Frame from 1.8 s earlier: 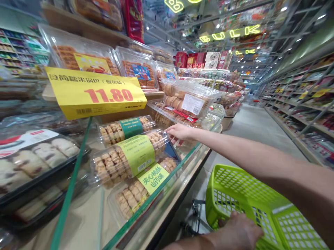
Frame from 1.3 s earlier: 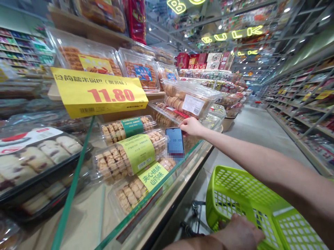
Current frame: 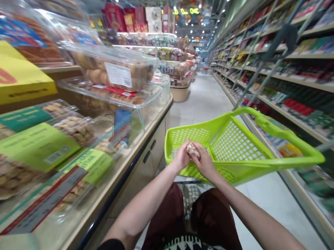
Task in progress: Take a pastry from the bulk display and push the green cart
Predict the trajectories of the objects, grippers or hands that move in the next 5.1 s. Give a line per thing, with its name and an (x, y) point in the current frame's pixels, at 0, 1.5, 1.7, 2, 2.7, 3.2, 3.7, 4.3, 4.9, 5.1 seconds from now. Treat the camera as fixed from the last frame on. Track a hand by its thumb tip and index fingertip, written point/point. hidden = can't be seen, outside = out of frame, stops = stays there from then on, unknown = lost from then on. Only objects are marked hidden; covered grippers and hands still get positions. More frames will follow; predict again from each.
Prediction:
green shopping cart: (230, 151) (212, 157) (235, 171) (241, 179) (230, 180) (232, 174) (247, 181) (235, 169) stops
crumpled white wipe: (193, 150) hidden (293, 167) (236, 172) (245, 175) (256, 176) (259, 174) (242, 165) (232, 165) (219, 168)

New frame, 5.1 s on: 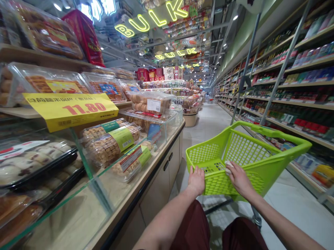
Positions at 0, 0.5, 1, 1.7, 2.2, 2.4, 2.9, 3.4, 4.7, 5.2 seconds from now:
green shopping cart: (239, 163) (237, 160) (238, 161) (241, 161) (240, 161) (240, 161) (241, 161) (241, 161) (235, 162) (225, 161)
crumpled white wipe: (229, 167) (242, 170) (250, 180) (246, 185) (253, 187) (239, 184) (241, 183) (254, 185) (261, 187) (242, 181)
left hand: (204, 183)/(203, 171) (212, 188)/(211, 173) (215, 185)/(216, 173) (216, 185)/(220, 174) (223, 193)/(229, 181) (221, 192)/(227, 180) (220, 192)/(226, 180) (222, 196)/(226, 181) (217, 192)/(222, 180) (211, 191)/(210, 172)
right hand: (232, 174)/(227, 168) (243, 176)/(239, 171) (251, 188)/(244, 181) (247, 193)/(241, 183) (256, 195)/(250, 185) (245, 192)/(238, 183) (241, 193)/(237, 182) (251, 196)/(252, 184) (262, 198)/(257, 186) unknown

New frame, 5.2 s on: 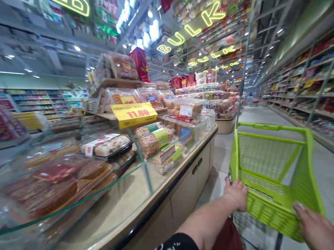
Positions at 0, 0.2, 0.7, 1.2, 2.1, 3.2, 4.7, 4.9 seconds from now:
green shopping cart: (271, 177) (263, 170) (262, 165) (261, 167) (260, 167) (260, 169) (266, 170) (266, 169)
crumpled white wipe: (300, 209) (287, 203) (261, 190) (278, 195) (274, 203) (262, 196) (256, 192) (273, 200)
left hand: (247, 207)/(247, 186) (249, 209)/(245, 185) (240, 203)/(240, 182) (244, 200)/(245, 182) (268, 207)/(271, 194) (255, 201)/(263, 194) (256, 194)/(256, 187) (271, 202)/(271, 195)

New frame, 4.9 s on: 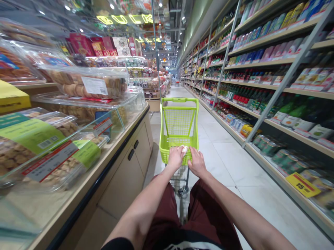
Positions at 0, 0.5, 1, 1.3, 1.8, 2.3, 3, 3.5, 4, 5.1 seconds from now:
green shopping cart: (179, 131) (180, 131) (180, 131) (181, 131) (182, 131) (183, 130) (183, 130) (185, 131) (188, 131) (186, 130)
crumpled white wipe: (184, 150) (188, 152) (194, 148) (187, 152) (190, 153) (183, 159) (178, 157) hidden hidden (198, 150)
left hand: (183, 152)/(183, 148) (171, 158)/(172, 148) (171, 160)/(173, 148) (174, 161)/(175, 148) (179, 154)/(179, 145) (179, 155)/(184, 156) (173, 174)/(172, 163) unknown
right hand: (190, 160)/(190, 148) (194, 152)/(190, 146) (196, 154)/(191, 146) (191, 155)/(185, 148) (196, 156)/(192, 146) (186, 162)/(182, 152) (182, 167)/(177, 163) unknown

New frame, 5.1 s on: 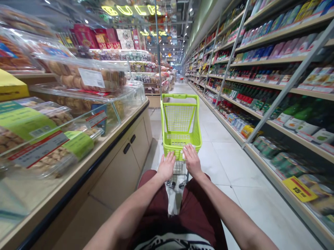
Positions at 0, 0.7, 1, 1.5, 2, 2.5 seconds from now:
crumpled white wipe: (192, 149) (175, 155) (174, 147) (180, 153) (177, 151) (178, 144)
left hand: (172, 168)/(176, 157) (162, 167)/(165, 155) (162, 167)/(165, 154) (164, 167)/(166, 154) (162, 166)/(164, 152) (162, 158)/(165, 145)
right hand: (187, 160)/(182, 152) (172, 164)/(167, 160) (172, 160)/(167, 154) (181, 163)/(175, 158) (179, 161)/(174, 155) (174, 152)/(170, 146)

